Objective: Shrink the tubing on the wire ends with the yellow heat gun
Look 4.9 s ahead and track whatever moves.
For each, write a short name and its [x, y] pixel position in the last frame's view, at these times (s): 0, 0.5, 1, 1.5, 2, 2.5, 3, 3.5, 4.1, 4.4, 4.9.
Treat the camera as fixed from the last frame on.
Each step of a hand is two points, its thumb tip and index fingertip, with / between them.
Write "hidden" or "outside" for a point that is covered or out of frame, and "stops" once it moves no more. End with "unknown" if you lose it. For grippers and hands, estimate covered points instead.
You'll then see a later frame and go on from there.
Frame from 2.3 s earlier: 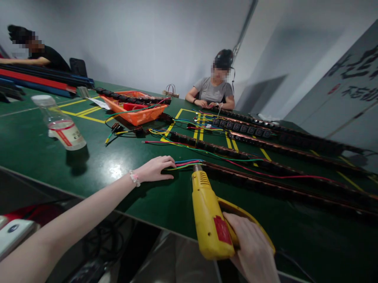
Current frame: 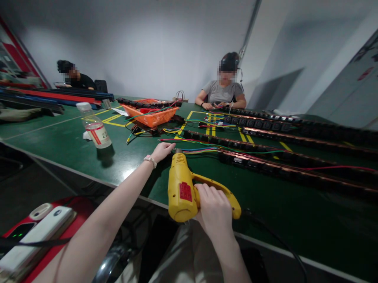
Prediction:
yellow heat gun: [182, 189] [210, 189] [215, 190] [215, 189] [214, 189] [214, 190] [192, 190] [177, 187] [212, 188] [219, 187] [218, 188]
right hand: [200, 196]/[196, 190] [225, 198]/[221, 191] [229, 201]/[226, 191] [226, 214]/[222, 189] [224, 216]/[224, 186] [224, 214]/[224, 183] [203, 211]/[202, 183] [197, 204]/[191, 186] [236, 207]/[235, 194] [242, 207]/[244, 197] [230, 209]/[232, 196]

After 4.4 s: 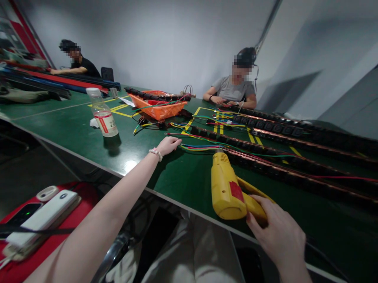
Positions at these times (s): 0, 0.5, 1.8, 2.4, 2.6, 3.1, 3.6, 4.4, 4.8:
yellow heat gun: [227, 187] [226, 187] [195, 187] [226, 187] [226, 186] [194, 181] [169, 180] [210, 185] [218, 184]
right hand: [251, 209]/[252, 199] [237, 210]/[240, 197] [213, 203]/[216, 193] [243, 208]/[249, 197] [243, 208]/[247, 197] [210, 201]/[215, 192] [180, 201]/[190, 190] [226, 204]/[233, 195] [233, 204]/[241, 196]

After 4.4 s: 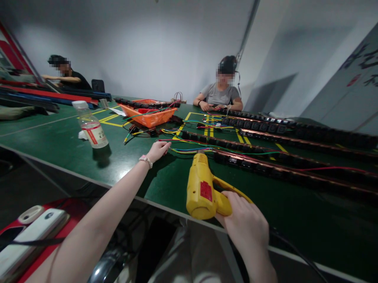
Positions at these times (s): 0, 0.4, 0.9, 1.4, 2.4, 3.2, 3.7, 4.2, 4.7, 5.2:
yellow heat gun: [201, 187] [208, 186] [208, 186] [178, 190] [182, 188] [214, 187] [186, 185] [167, 178] [169, 185] [197, 188]
right hand: [217, 205]/[223, 195] [224, 205]/[230, 195] [227, 208]/[228, 196] [197, 208]/[198, 197] [204, 204]/[206, 196] [243, 197]/[239, 200] [209, 196]/[207, 195] [187, 184]/[187, 188] [193, 188]/[191, 192] [225, 194]/[220, 194]

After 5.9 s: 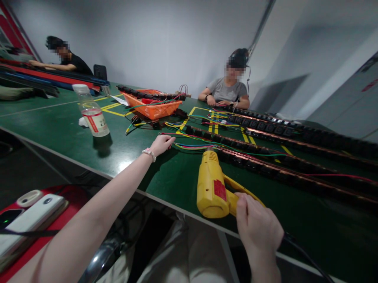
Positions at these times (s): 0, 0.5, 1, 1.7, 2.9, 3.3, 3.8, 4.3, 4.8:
yellow heat gun: [212, 186] [216, 187] [201, 183] [165, 180] [214, 182] [214, 182] [203, 181] [167, 181] [184, 186]
right hand: [243, 198]/[236, 195] [247, 203]/[241, 198] [228, 196]/[224, 195] [186, 189]/[188, 191] [243, 196]/[238, 194] [238, 193]/[234, 196] [221, 187]/[219, 197] [187, 183]/[185, 191] [205, 187]/[202, 194]

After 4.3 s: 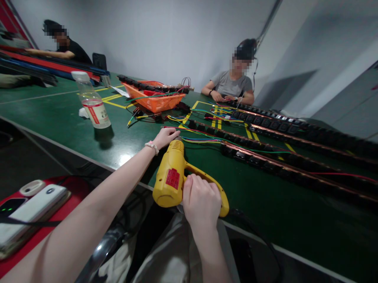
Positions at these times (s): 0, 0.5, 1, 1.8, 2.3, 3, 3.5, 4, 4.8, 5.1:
yellow heat gun: [170, 175] [187, 181] [222, 181] [191, 179] [171, 179] [200, 182] [215, 181] [213, 179] [168, 176] [181, 179]
right hand: [191, 178]/[188, 186] [210, 182]/[206, 189] [246, 189]/[239, 192] [211, 186]/[208, 190] [192, 183]/[189, 188] [223, 185]/[217, 190] [239, 187]/[234, 191] [236, 187]/[230, 191] [187, 181]/[186, 189] [202, 183]/[199, 190]

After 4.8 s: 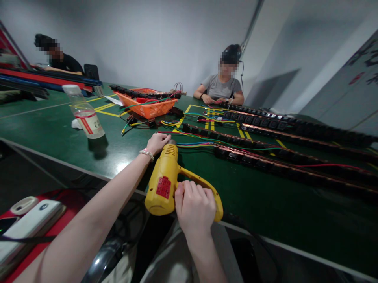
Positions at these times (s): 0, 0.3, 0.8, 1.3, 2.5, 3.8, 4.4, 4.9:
yellow heat gun: [163, 181] [176, 183] [211, 180] [212, 181] [183, 185] [193, 186] [167, 185] [181, 184]
right hand: [182, 184]/[182, 192] [196, 184]/[195, 192] [233, 185]/[229, 189] [233, 188]/[230, 190] [204, 185]/[201, 190] [213, 191]/[210, 196] [185, 188]/[185, 196] [202, 183]/[200, 191]

